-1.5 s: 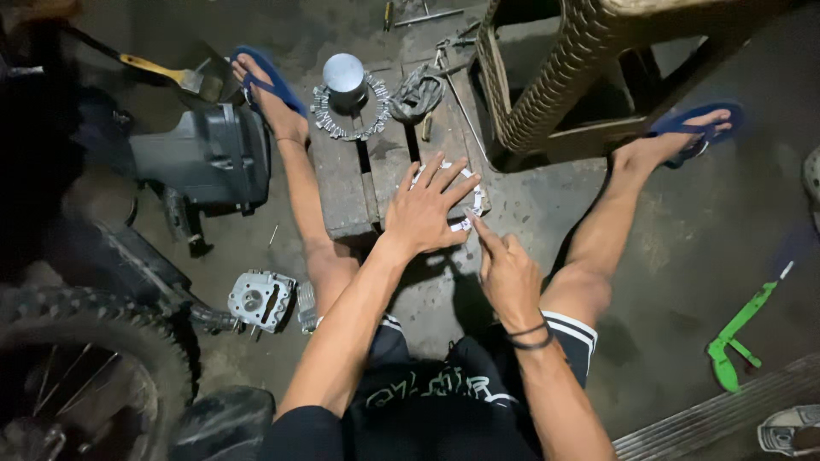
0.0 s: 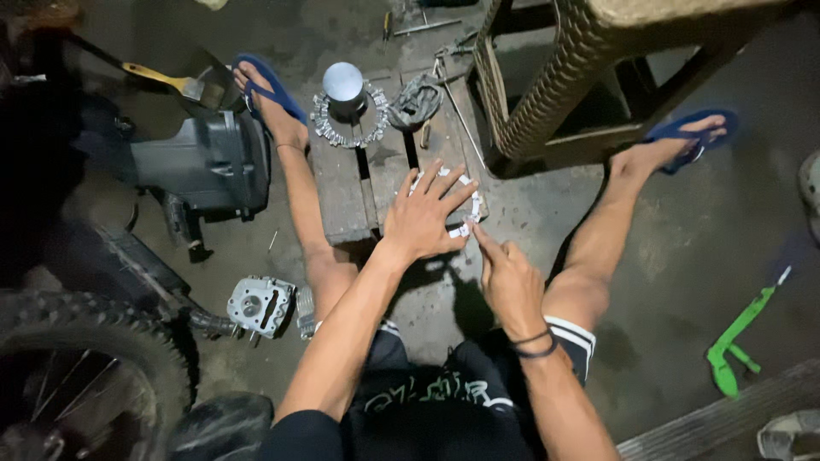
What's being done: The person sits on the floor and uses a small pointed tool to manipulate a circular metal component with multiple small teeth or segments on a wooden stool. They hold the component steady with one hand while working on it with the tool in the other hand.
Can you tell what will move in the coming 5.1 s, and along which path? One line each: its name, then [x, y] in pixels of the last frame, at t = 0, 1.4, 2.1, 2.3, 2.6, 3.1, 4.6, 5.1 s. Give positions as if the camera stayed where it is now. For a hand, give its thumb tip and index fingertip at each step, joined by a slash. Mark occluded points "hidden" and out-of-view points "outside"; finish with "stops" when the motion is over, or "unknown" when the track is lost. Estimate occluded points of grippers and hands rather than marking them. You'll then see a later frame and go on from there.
thin orange hacksaw blade: hidden [498, 247] [485, 239] hidden hidden hidden [491, 224] [544, 276]
right hand: [487, 256]/[474, 232] [494, 250]/[491, 228] [485, 249]/[475, 229] [484, 244]/[476, 230] [486, 241]/[478, 228] [483, 237]/[474, 223] [501, 241]/[493, 222] [487, 238]/[478, 224]

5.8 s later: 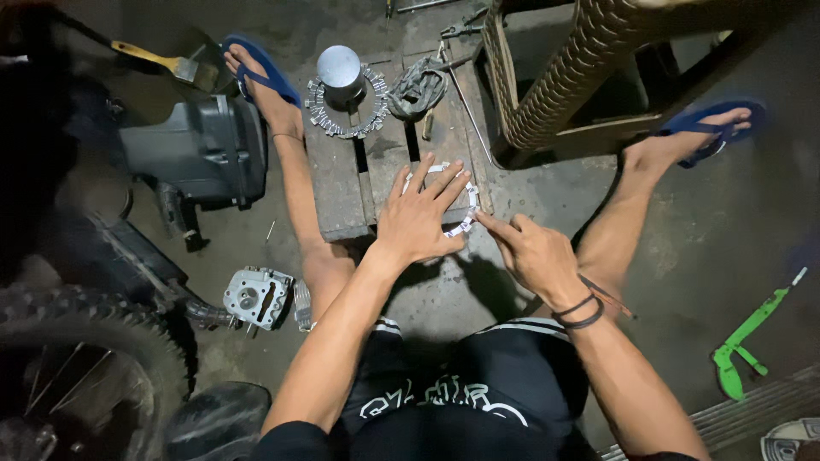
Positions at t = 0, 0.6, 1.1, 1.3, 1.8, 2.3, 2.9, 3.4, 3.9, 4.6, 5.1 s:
thin orange hacksaw blade: [553, 265] [556, 267] [552, 267] [552, 269] [548, 284] [537, 279] [542, 280] [548, 276] [541, 274] [546, 266] [550, 261]

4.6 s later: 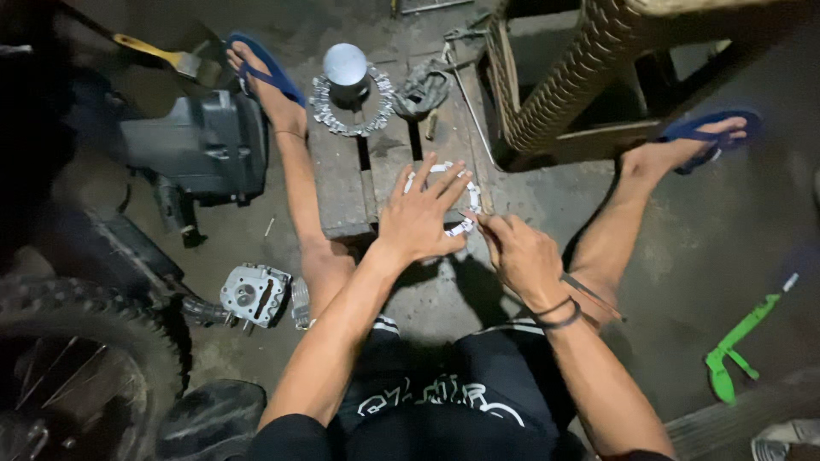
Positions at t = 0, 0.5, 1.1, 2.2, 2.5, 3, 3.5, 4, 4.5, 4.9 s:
thin orange hacksaw blade: [547, 266] [551, 261] [565, 257] [485, 243] [473, 243] [469, 233] stops
right hand: [483, 233]/[487, 228] [486, 228]/[488, 226] [493, 231]/[498, 228] [482, 249]/[473, 231] [471, 251]/[465, 237] [474, 247]/[469, 236] [476, 241]/[472, 233] [478, 245]/[469, 233] [478, 245]/[472, 235] [473, 245]/[466, 232]

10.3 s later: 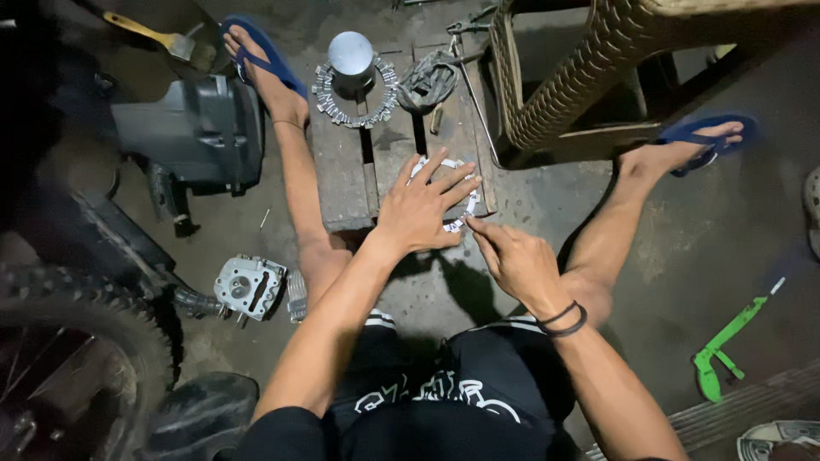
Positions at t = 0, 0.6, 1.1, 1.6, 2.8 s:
thin orange hacksaw blade: [470, 224] [476, 228] [502, 240] [557, 276] [484, 228]
left hand: [455, 234]/[477, 180] [457, 234]/[479, 181] [460, 236]/[480, 180] [465, 233]/[479, 178] [475, 232]/[472, 174]
right hand: [477, 238]/[471, 227] [484, 248]/[479, 235] [501, 238]/[495, 230] [487, 225]/[496, 234] [489, 243]/[484, 224]

